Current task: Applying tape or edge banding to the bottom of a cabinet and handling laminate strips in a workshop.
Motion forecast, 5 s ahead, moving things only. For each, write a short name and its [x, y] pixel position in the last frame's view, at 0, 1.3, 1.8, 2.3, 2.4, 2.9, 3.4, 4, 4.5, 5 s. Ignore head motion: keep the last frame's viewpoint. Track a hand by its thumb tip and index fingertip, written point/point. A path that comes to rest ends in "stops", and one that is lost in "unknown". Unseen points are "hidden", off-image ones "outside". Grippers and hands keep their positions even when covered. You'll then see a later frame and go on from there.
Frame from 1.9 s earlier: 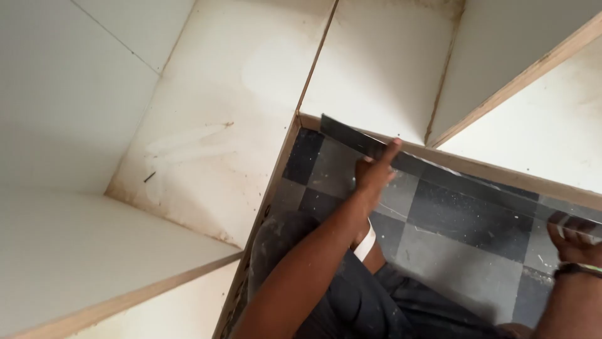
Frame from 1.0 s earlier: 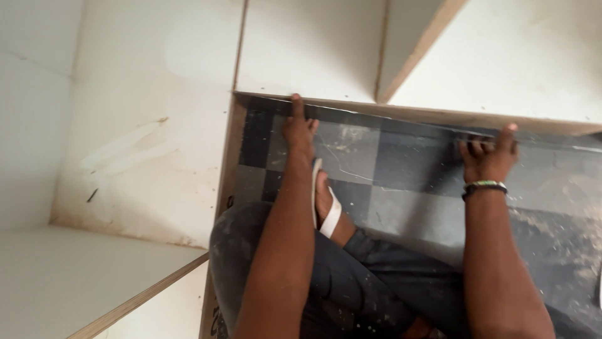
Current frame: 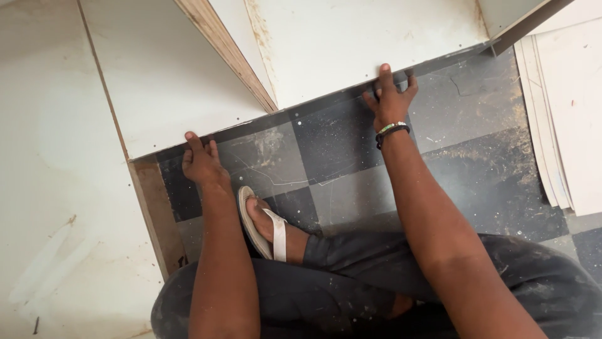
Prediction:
long dark laminate strip: [315, 106] [328, 94] [324, 96] [327, 89] [326, 92] [328, 94] [309, 97] [333, 91] [333, 85] [324, 87]
left hand: [188, 133]/[200, 140] [219, 118]/[222, 129] [218, 120]/[221, 130] [216, 124]/[203, 131] [211, 126]/[198, 127] [201, 141]/[185, 134] [189, 135]/[187, 139] [193, 135]/[184, 141] [193, 131]/[182, 139] [238, 121]/[220, 101]
right hand: [385, 65]/[412, 74] [469, 47]/[481, 38] [459, 52]/[480, 42] [408, 67]/[433, 61] [391, 73]/[407, 72] [272, 122]/[274, 126] [264, 110]/[264, 119] [308, 93]/[305, 105] [325, 87]/[320, 97] [281, 109]/[277, 108]

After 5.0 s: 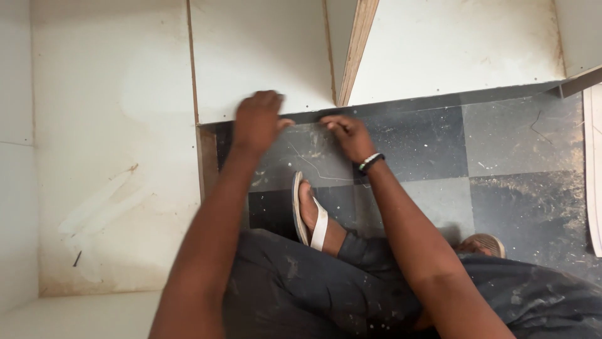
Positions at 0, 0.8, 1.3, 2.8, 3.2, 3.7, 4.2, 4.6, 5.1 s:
long dark laminate strip: [381, 108] [368, 111] [368, 112] [383, 101] [376, 100] [364, 100] [392, 96] [366, 104] [375, 105]
left hand: [288, 124]/[276, 102] [289, 121]/[282, 108] [288, 117]/[280, 106] [291, 112]/[281, 101] [293, 106]/[283, 95] [291, 108]/[280, 97] [288, 110]/[285, 99] [291, 111]/[288, 100] [295, 113]/[293, 100]
right hand: [331, 122]/[326, 119] [425, 104]/[419, 106] [456, 100]/[480, 96] [492, 89]/[507, 90] [397, 108]/[398, 104] [434, 87]/[459, 91] [503, 105]/[521, 105] [418, 103]/[446, 99] [377, 114]/[388, 110]

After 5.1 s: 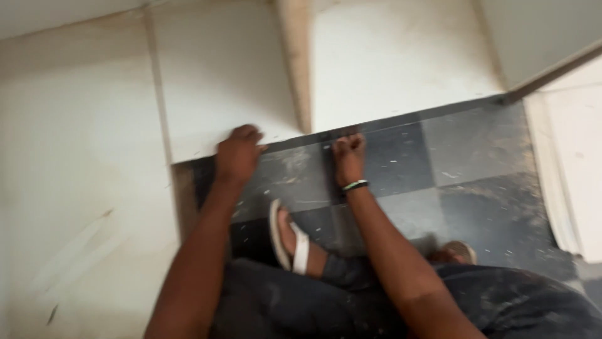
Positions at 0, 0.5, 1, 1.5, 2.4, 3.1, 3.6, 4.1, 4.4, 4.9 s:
long dark laminate strip: [339, 133] [334, 129] [330, 130] [339, 135] [325, 128] stops
left hand: [264, 147]/[261, 135] [216, 162]/[204, 167] [198, 156]/[196, 163] [185, 158]/[177, 162] [182, 163]/[130, 139] [372, 179]/[333, 143] [356, 188]/[341, 148] [394, 267]/[384, 207] unknown
right hand: [343, 138]/[354, 134] [347, 150]/[345, 146] [343, 156]/[341, 152] [342, 158]/[341, 152] [352, 155]/[350, 152] [398, 180]/[334, 129] [362, 221]/[335, 190] [386, 185]/[381, 143] unknown

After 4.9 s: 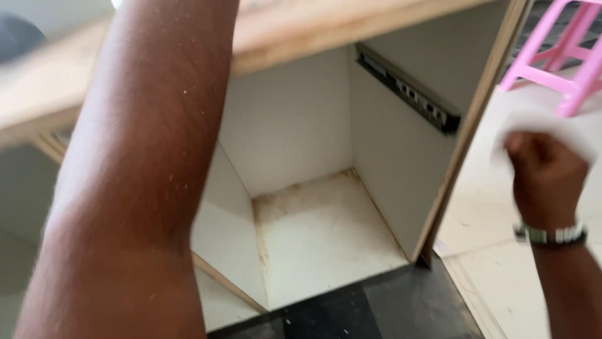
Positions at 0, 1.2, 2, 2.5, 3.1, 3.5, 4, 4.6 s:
roll of masking tape: hidden outside [329, 244] [332, 327] [311, 326] [340, 310] [326, 323] [310, 304]
left hand: outside/[289, 3] outside unknown
right hand: [512, 145]/[510, 148] [355, 232]/[346, 232] [343, 316]/[323, 314] [343, 333]/[342, 326] [302, 335]/outside unknown

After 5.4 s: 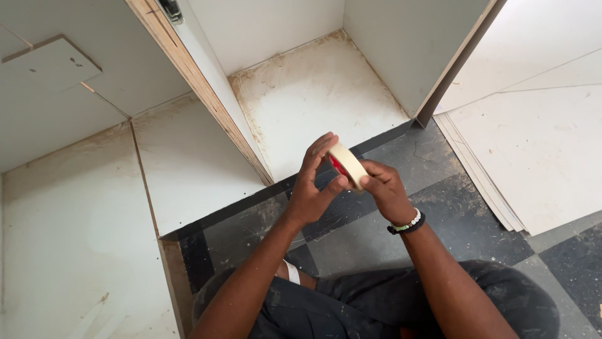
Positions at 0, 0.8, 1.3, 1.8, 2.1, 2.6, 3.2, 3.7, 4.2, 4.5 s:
roll of masking tape: [346, 167] [362, 179] [367, 243] [370, 246] [378, 250] [348, 263] [352, 265] [353, 254] [343, 258] [355, 256]
left hand: [344, 177]/[334, 141] [362, 203]/[355, 177] [372, 260]/[364, 240] [379, 264]/[369, 262] [387, 269]/[377, 250] [352, 275]/[337, 256] [348, 275]/[340, 263] [351, 277]/[341, 265] [346, 271]/[339, 254] [358, 279]/[348, 258]
right hand: [367, 176]/[349, 171] [361, 208]/[356, 161] [362, 255]/[362, 235] [368, 267]/[365, 254] [376, 266]/[370, 246] [351, 278]/[346, 245] [355, 283]/[347, 249] [359, 277]/[352, 243] [355, 282]/[346, 264] [355, 264]/[356, 256]

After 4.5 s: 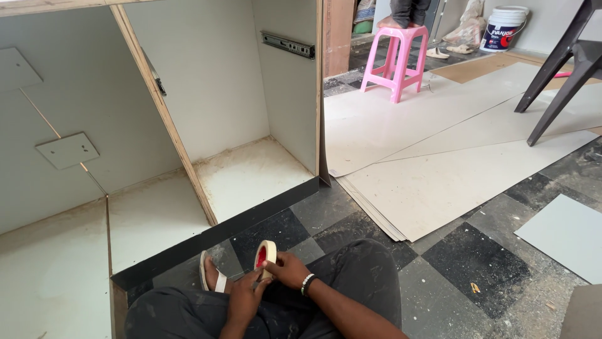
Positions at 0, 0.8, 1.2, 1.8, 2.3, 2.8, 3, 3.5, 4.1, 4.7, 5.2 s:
roll of masking tape: [266, 260] [252, 263] [260, 270] [258, 270] [254, 273] [255, 268] [256, 264] [253, 267] [254, 266] [252, 268] [262, 240]
left hand: [269, 277]/[262, 265] [245, 257]/[247, 252] [240, 256]/[255, 256] [248, 258]/[253, 255] [246, 260]/[248, 259] [242, 261]/[243, 253] [254, 259]/[244, 250] [245, 258]/[245, 255] [249, 257]/[251, 258] [240, 254]/[249, 261] [261, 238]/[256, 228]
right hand: [265, 263]/[268, 263] [264, 286]/[258, 267] [261, 263]/[255, 272] [267, 264]/[258, 273] [270, 274]/[255, 274] [266, 280]/[257, 266] [268, 278]/[259, 263] [268, 270]/[262, 262] [270, 268]/[267, 263] [265, 274]/[263, 267] [268, 241]/[267, 248]

